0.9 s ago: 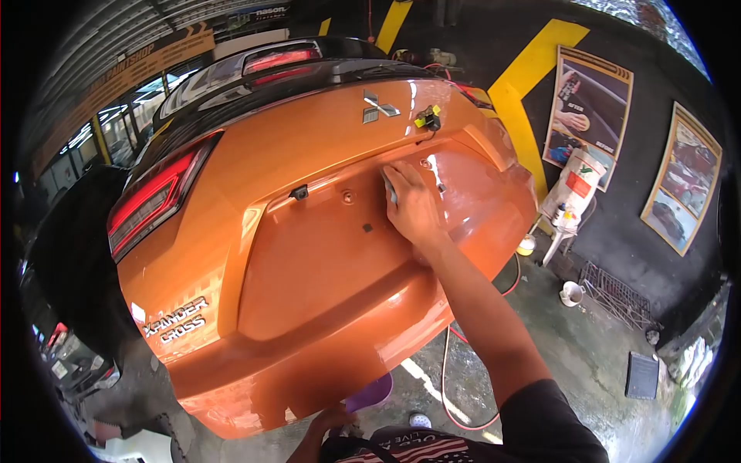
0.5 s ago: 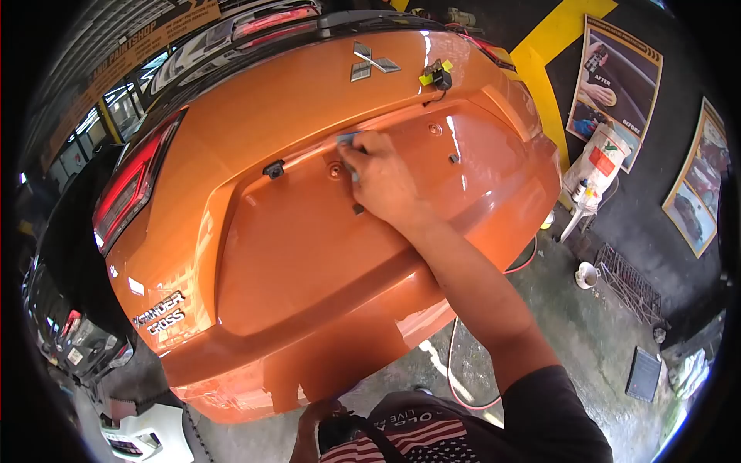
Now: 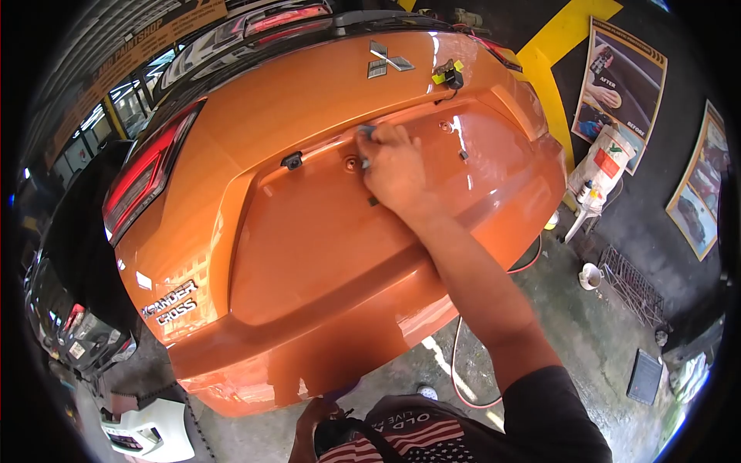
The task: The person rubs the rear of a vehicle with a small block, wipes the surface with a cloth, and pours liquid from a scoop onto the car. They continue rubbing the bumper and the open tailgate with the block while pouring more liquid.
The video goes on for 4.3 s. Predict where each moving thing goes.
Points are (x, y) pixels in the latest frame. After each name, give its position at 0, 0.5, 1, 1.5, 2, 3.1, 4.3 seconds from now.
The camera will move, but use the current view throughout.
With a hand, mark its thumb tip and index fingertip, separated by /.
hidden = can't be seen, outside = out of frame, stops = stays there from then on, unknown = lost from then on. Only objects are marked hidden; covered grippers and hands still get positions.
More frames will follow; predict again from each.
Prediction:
small blue sanding block: (366, 134) (375, 130) (359, 134) (352, 137) (352, 137) (374, 130) (402, 121)
right hand: (374, 159)/(360, 140) (376, 154)/(362, 137) (367, 156)/(354, 141) (367, 160)/(352, 144) (368, 157)/(358, 137) (375, 155)/(364, 137) (399, 148)/(388, 127)

